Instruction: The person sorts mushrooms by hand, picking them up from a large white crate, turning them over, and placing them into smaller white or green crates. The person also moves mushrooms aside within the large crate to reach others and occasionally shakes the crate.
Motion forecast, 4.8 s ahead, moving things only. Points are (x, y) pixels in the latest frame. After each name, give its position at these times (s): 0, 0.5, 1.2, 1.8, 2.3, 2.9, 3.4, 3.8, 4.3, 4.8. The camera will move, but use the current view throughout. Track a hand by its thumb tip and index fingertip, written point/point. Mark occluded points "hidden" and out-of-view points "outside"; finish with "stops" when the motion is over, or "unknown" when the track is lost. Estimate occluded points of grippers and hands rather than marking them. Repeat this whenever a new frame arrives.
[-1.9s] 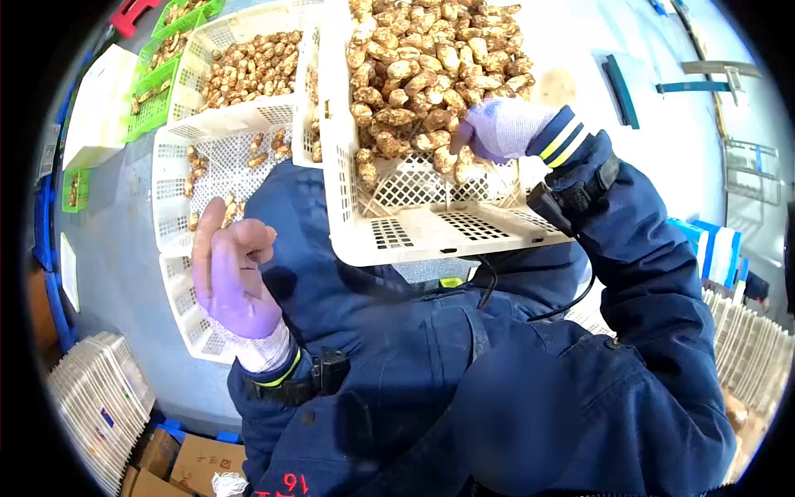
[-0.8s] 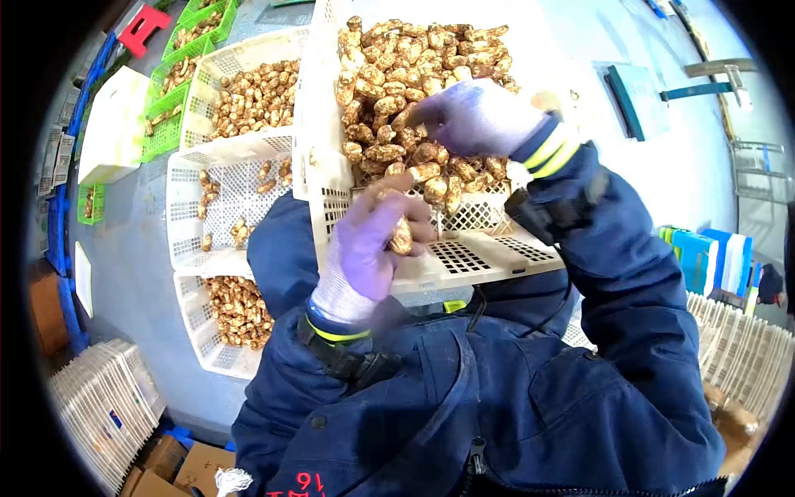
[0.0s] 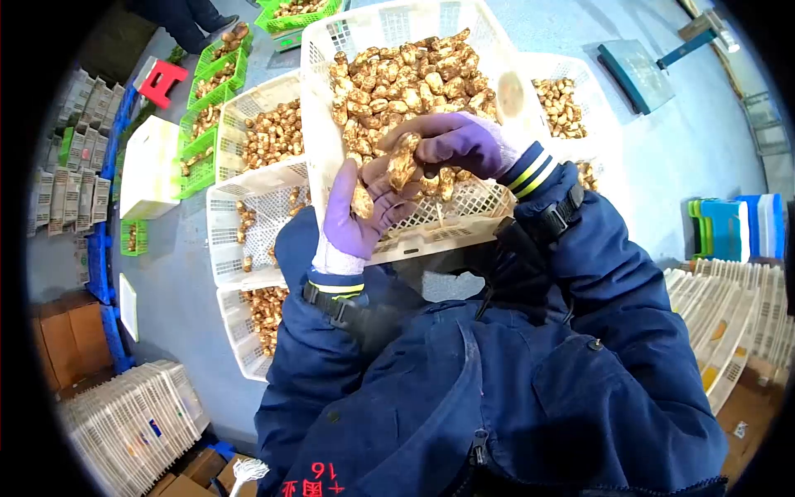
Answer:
pale brown mushroom: (361, 199) (357, 195) (538, 80) hidden hidden hidden hidden hidden hidden hidden
long brown mushroom: (402, 162) (378, 185) (554, 67) hidden hidden hidden hidden hidden hidden hidden
brown mushroom: hidden hidden hidden (446, 139) (389, 205) (559, 58) hidden hidden hidden hidden
thick pale-stemmed mushroom: hidden hidden hidden hidden hidden hidden hidden (407, 128) (285, 188) (362, 210)
left hand: (343, 167)/(387, 160) (318, 162)/(372, 147) (327, 162)/(370, 158) (351, 160)/(405, 153) (374, 181)/(389, 163) (417, 203)/(413, 170) (344, 172)/(347, 159) (349, 166)/(358, 162) (277, 194)/(284, 163) (341, 176)/(364, 160)
right hand: (420, 151)/(387, 143) (408, 155)/(397, 135) (552, 68)/(518, 50) (463, 135)/(432, 121) (389, 217)/(376, 170) (549, 62)/(549, 41) (423, 133)/(409, 123) (410, 138)/(418, 132) (461, 153)/(456, 152) (434, 186)/(427, 184)

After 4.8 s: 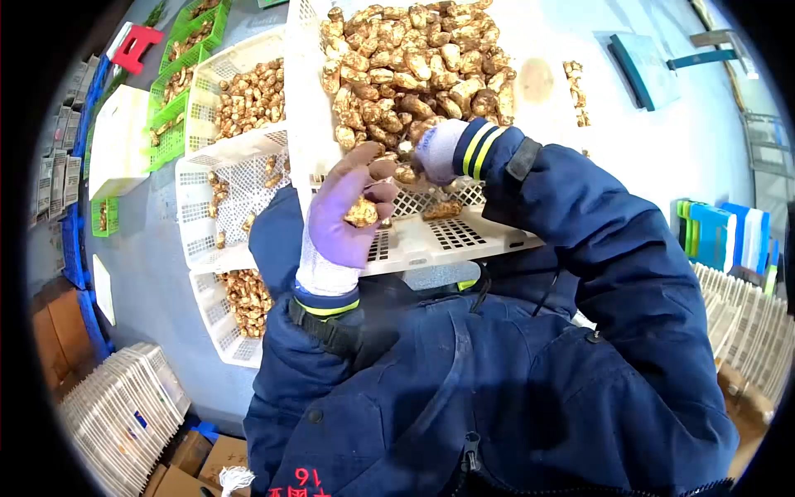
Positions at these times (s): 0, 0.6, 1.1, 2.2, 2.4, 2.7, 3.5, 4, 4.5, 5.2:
thick pale-stemmed mushroom: (361, 212) (362, 183) (349, 186) (217, 280) (217, 273) (239, 247) hidden hidden hidden hidden
round-capped mushroom: (407, 171) (385, 188) (384, 181) (224, 264) (223, 256) (245, 232) (207, 207) (238, 218) hidden hidden
small pale mushroom: hidden hidden hidden hidden hidden hidden hidden hidden (206, 215) (340, 156)
left hand: (336, 170)/(364, 147) (326, 159)/(375, 142) (365, 185)/(366, 135) (209, 281)/(210, 247) (199, 272)/(208, 236) (225, 230)/(232, 216) (204, 217)/(202, 179) (229, 211)/(233, 194) (179, 202)/(196, 169) (346, 150)/(349, 125)
right hand: (438, 173)/(428, 168) (451, 161)/(375, 151) (399, 163)/(365, 137) (386, 140)/(372, 134) (384, 135)/(372, 129) (393, 126)/(383, 119) (423, 119)/(408, 106) (428, 128)/(417, 118) (397, 138)/(360, 131) (401, 166)/(366, 158)

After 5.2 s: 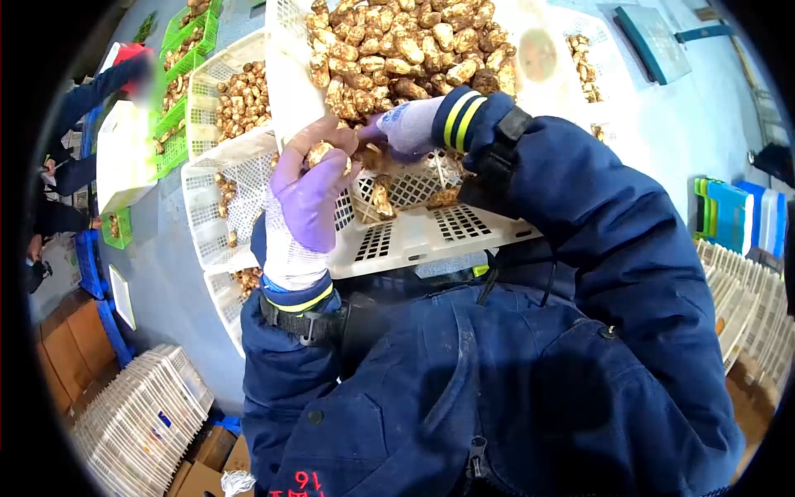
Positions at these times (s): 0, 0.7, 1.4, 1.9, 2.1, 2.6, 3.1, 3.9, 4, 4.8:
large white plastic crate: (410, 112) (410, 112) (410, 112) (410, 112) (410, 112) (420, 100) (416, 93) (415, 96) (412, 94) (409, 90)
small pale mushroom: (325, 155) (189, 99) hidden hidden hidden hidden hidden hidden hidden hidden
left hand: (329, 149)/(333, 121) (162, 148)/(180, 129) (471, 279)/(486, 267) (333, 177)/(330, 138) (333, 158)/(322, 127) (345, 150)/(335, 134) (347, 152)/(340, 140) (346, 148)/(340, 135) (347, 146)/(343, 133) (361, 173)/(361, 145)
right hand: (398, 156)/(363, 150) (455, 122)/(424, 120) (479, 115)/(464, 115) (450, 129)/(414, 122) (459, 145)/(451, 142) (461, 131)/(443, 126) (409, 109)/(379, 103) (433, 144)/(405, 135) (434, 148)/(403, 141) (366, 133)/(344, 122)

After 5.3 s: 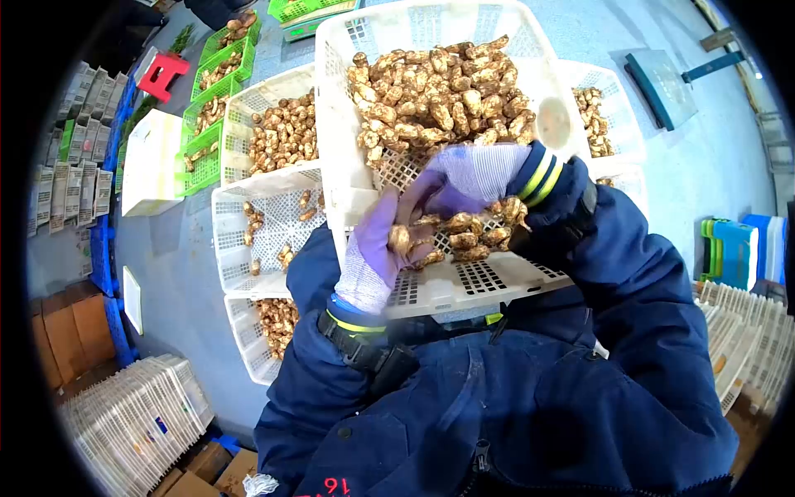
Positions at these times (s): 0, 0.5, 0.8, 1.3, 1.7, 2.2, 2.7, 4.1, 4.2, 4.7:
handful of brown mushrooms: (400, 240) (426, 243) (440, 259) (445, 266) (442, 258) (399, 252) (395, 239) (391, 229) (394, 232) (439, 263)
left hand: (388, 199)/(403, 193) (456, 253)/(447, 237) (454, 267)/(451, 251) (451, 271)/(456, 263) (454, 267)/(453, 257) (419, 231)/(424, 209) (407, 219)/(415, 201) (380, 201)/(389, 187) (404, 221)/(408, 196) (462, 282)/(477, 256)
right hand: (429, 199)/(406, 199) (478, 176)/(455, 170) (444, 157)/(415, 141) (448, 177)/(432, 176) (405, 208)/(392, 192) (432, 186)/(439, 174) (410, 181)/(387, 170) (391, 163)/(393, 149) (404, 128)/(400, 116) (461, 213)/(437, 203)

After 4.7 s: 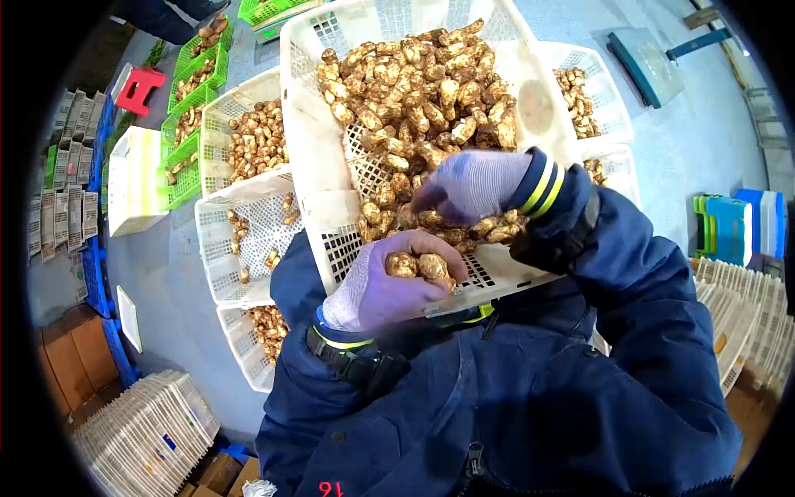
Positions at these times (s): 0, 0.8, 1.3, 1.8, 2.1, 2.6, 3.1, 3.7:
handful of brown mushrooms: (419, 267) (397, 253) (382, 229) (402, 245) (424, 257) (432, 266) (344, 224) (346, 227)
left hand: (444, 286)/(459, 256) (422, 260)/(424, 219) (340, 195)/(375, 182) (408, 231)/(410, 206) (449, 284)/(453, 259) (459, 294)/(459, 264) (320, 213)/(326, 178) (319, 215)/(330, 177)
right hand: (441, 209)/(415, 200) (403, 172)/(392, 166) (413, 168)/(415, 176) (430, 130)/(408, 109) (507, 200)/(475, 190) (425, 214)/(394, 197) (500, 171)/(470, 160) (492, 210)/(481, 200)

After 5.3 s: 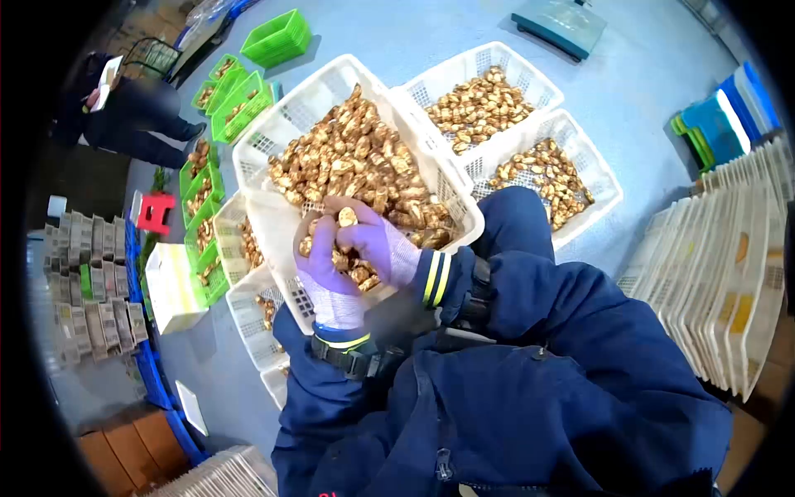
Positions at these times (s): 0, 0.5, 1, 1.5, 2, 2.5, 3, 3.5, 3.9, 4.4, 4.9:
handful of brown mushrooms: (329, 234) (406, 165) hidden hidden hidden hidden hidden hidden hidden hidden hidden
small brown mushroom: hidden hidden hidden hidden (354, 187) (352, 217) (351, 198) (350, 181) (281, 161) hidden hidden
left hand: (334, 233)/(324, 211) (371, 132)/(358, 110) (271, 159)/(274, 146) (354, 213)/(337, 198) (363, 190)/(347, 179) (356, 218)/(353, 207) (359, 162)/(338, 155) (353, 189)/(346, 175) (298, 157)/(294, 152) (338, 221)/(345, 200) (307, 179)/(308, 168)
right hand: (338, 237)/(325, 209) (428, 158)/(398, 147) (512, 61)/(511, 70) (483, 82)/(472, 80) (467, 79)/(455, 78) (467, 80)/(453, 78) (459, 82)/(447, 78) (461, 81)/(450, 79) (463, 84)/(448, 83) (452, 86)/(444, 84) (455, 83)/(444, 82)

